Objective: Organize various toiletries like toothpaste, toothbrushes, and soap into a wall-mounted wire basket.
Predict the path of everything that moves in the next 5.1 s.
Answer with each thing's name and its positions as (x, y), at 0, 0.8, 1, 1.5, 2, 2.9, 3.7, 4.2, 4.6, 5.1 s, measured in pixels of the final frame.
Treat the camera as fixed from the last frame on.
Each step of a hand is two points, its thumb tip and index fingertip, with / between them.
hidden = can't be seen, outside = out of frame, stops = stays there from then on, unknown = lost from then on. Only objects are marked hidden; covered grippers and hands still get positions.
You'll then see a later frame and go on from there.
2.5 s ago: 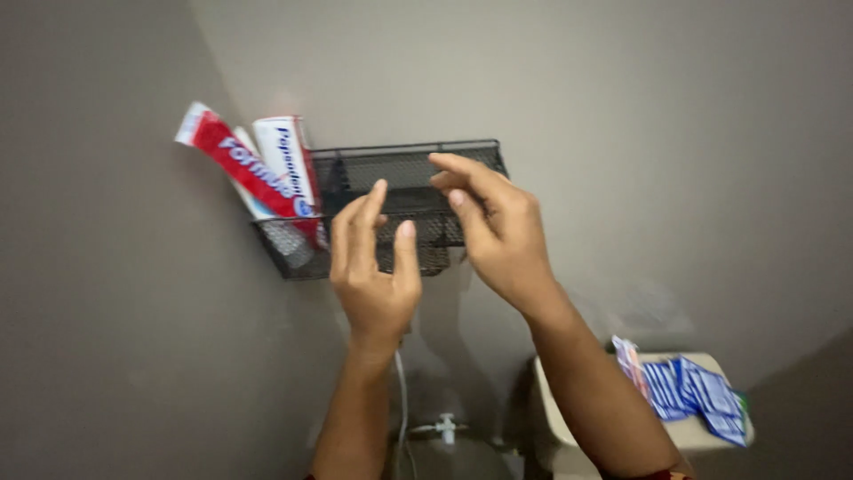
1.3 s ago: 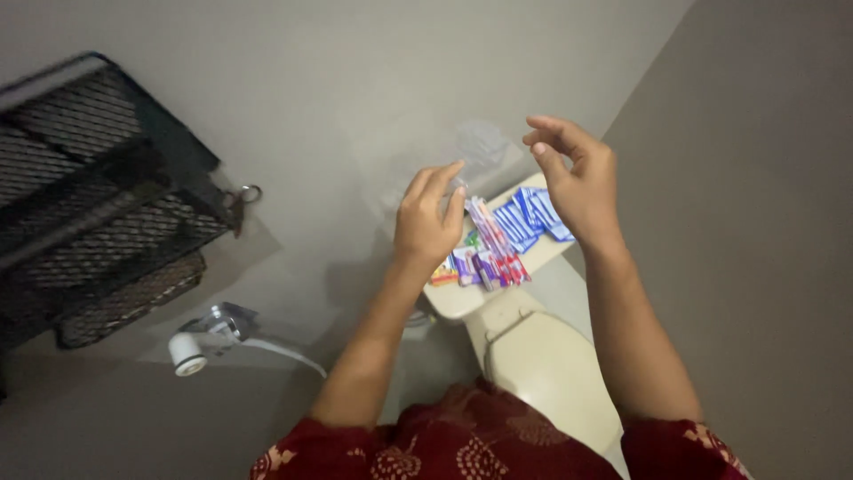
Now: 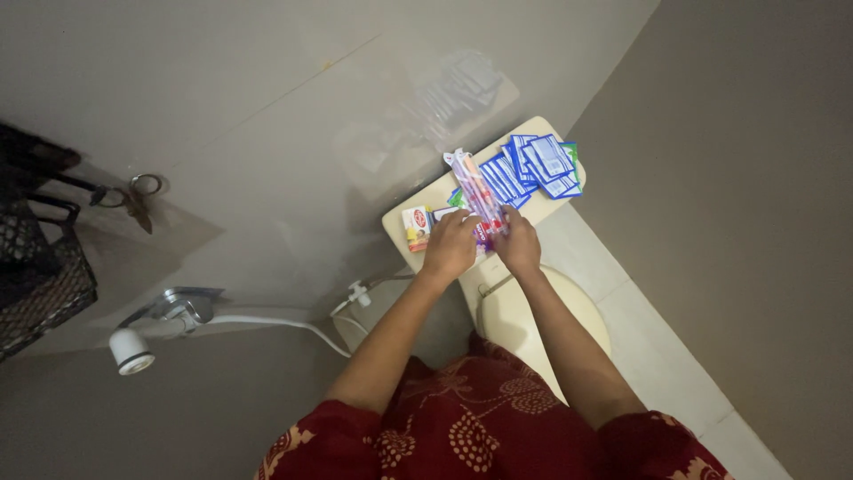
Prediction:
red Formula pack with peach toothbrush: (484, 195) (499, 183) (492, 185) (484, 229) (461, 224) (429, 238) (412, 258) (395, 263) (364, 262) (303, 282)
left hand: (472, 237)/(480, 218) (472, 234)/(477, 213) (474, 227)/(479, 198) (473, 226)/(489, 207) (471, 230)/(465, 205) (442, 232)/(435, 222) (425, 243)/(428, 237) (405, 248)/(406, 241) (373, 243)/(377, 239) (322, 259)/(321, 242)
right hand: (494, 234)/(506, 205) (518, 210)/(515, 198) (515, 209)/(509, 199) (507, 224)/(496, 218) (512, 185)/(500, 190) (464, 181)/(460, 196) (440, 191)/(440, 201) (416, 198)/(409, 200) (383, 218)/(379, 217) (333, 223)/(328, 221)

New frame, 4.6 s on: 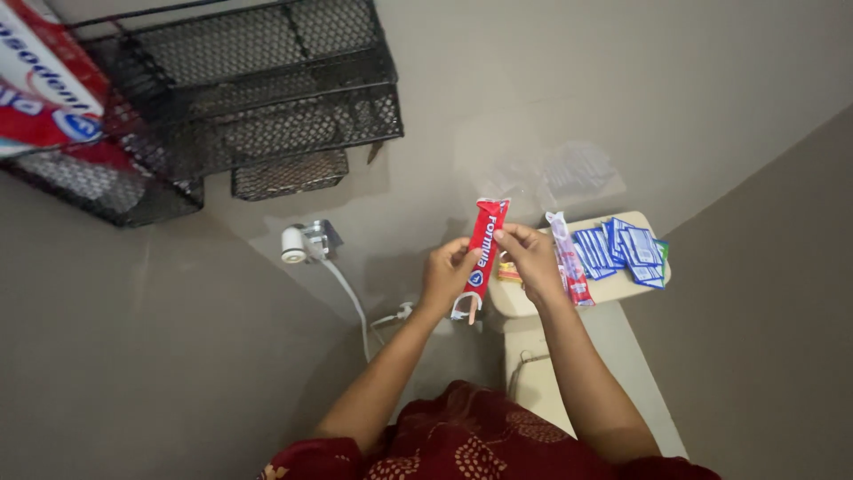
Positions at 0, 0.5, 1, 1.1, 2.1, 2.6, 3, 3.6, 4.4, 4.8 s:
red Formula pack with peach toothbrush: (482, 256) (457, 240) (411, 237) (401, 237) outside hidden hidden hidden outside outside
left hand: (478, 250)/(481, 249) (450, 240)/(451, 228) (402, 238)/(398, 224) (390, 240)/(387, 225) outside unknown
right hand: (497, 233)/(491, 232) (472, 216)/(466, 214) (429, 204)/(423, 203) (418, 204)/(412, 203) outside unknown

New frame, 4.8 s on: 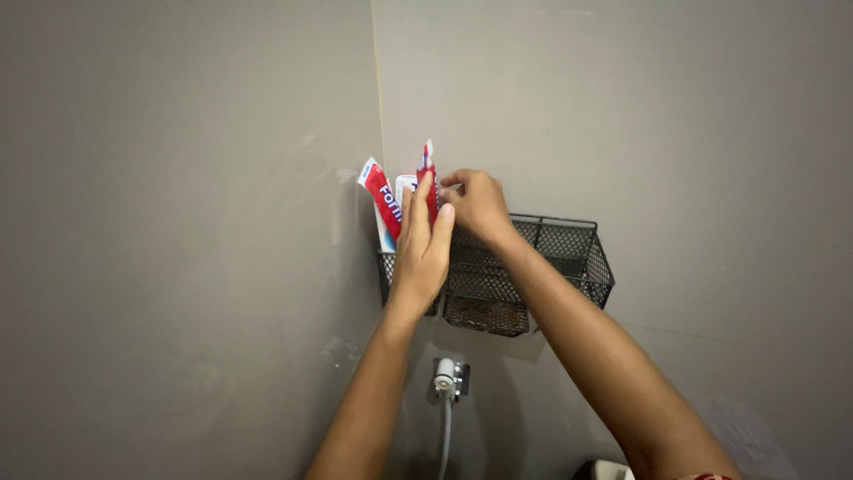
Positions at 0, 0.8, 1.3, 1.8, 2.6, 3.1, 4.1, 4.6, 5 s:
red Formula pack with peach toothbrush: (428, 200) (420, 199) (427, 208) (434, 204) (440, 208) (438, 213) (437, 222) (449, 227) (449, 227)
red Formula pack with white end: (385, 203) (385, 203) (385, 203) (404, 199) (417, 201) (424, 201) (417, 218) (426, 224) (426, 224)
left hand: (447, 209)/(428, 173) (445, 225)/(427, 188) (436, 233)/(421, 197) (409, 226)/(401, 199) (417, 218)/(417, 201) (416, 207)/(418, 187) (419, 227)/(408, 200) (447, 238)/(440, 214) (511, 259)/(508, 236)
right hand: (442, 192)/(445, 184) (432, 215)/(426, 191) (432, 218)/(430, 201) (433, 188)/(447, 187) (435, 201)/(445, 194) (433, 209)/(441, 202) (428, 219)/(443, 202) (475, 203)/(476, 196) (529, 240)/(524, 228)

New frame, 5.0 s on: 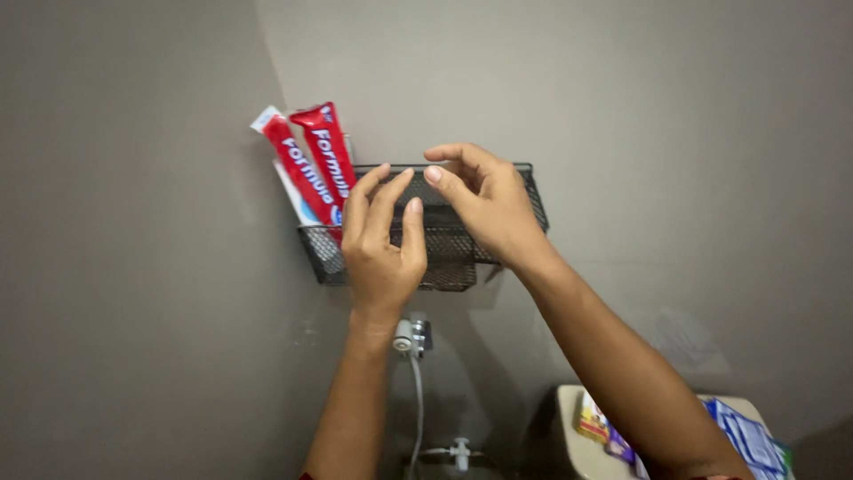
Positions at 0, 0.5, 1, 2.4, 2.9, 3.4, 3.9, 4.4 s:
red Formula pack with purple toothbrush: hidden hidden (698, 474) (698, 474) (703, 472) outside (713, 465) (681, 441)
left hand: (412, 200)/(404, 173) (527, 238)/(526, 214) (664, 317)/(670, 290) outside outside outside outside/(665, 463) (665, 460)/(663, 451)
right hand: (433, 174)/(427, 160) (536, 218)/(531, 199) (676, 294)/(672, 271) outside outside outside outside outside

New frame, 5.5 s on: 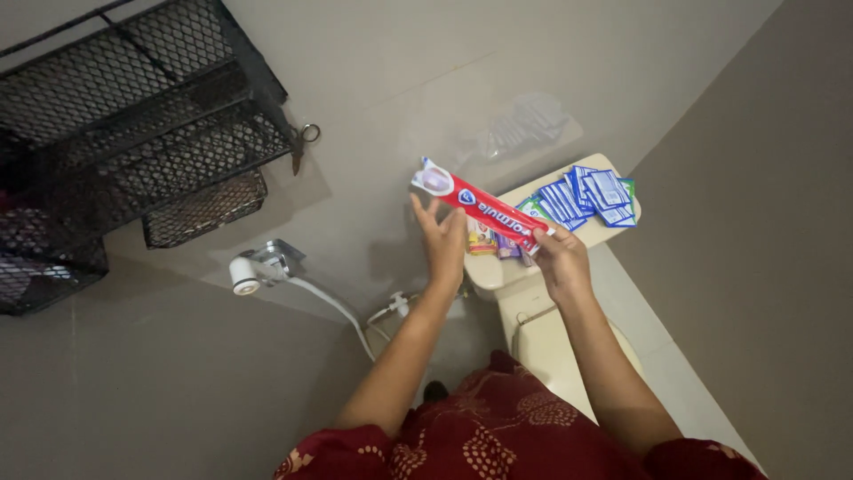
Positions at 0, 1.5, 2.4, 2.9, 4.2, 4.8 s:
red Formula pack with purple toothbrush: (482, 207) (460, 234) (412, 229) (318, 237) hidden hidden
left hand: (460, 212)/(413, 196) (464, 220)/(462, 212) (404, 219)/(400, 203) (312, 227)/(306, 210) unknown
right hand: (537, 229)/(531, 219) (484, 204)/(477, 199) (435, 194)/(433, 198) (365, 209)/(361, 212) unknown

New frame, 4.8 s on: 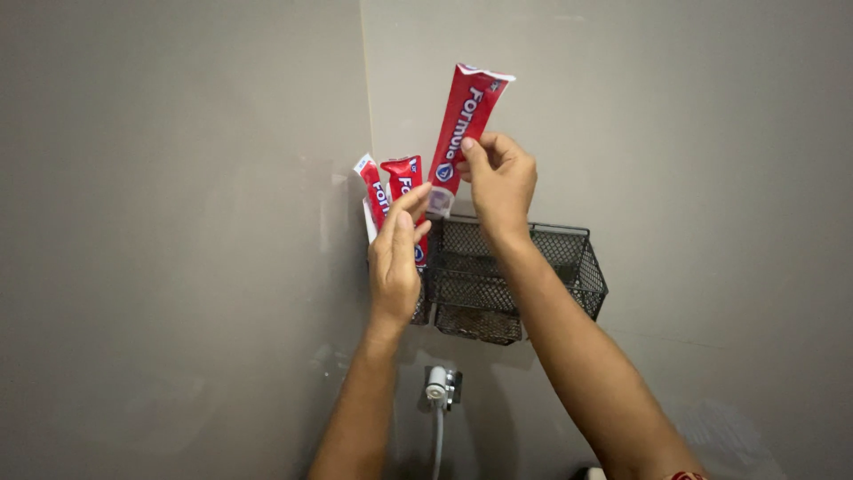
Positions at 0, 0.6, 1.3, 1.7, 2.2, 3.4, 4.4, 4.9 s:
red Formula pack with purple toothbrush: (460, 139) (443, 144) (423, 176) (428, 197) (436, 203) (436, 203) hidden hidden
left hand: (397, 214)/(425, 187) (405, 198)/(411, 170) (410, 203)/(422, 182) (419, 214)/(429, 195) (425, 230)/(434, 206) (625, 349)/(635, 316) outside outside
right hand: (467, 140)/(463, 144) (450, 142)/(446, 146) (435, 170)/(430, 175) (436, 200)/(437, 202) (451, 213)/(454, 195) (666, 330)/(660, 306) outside outside

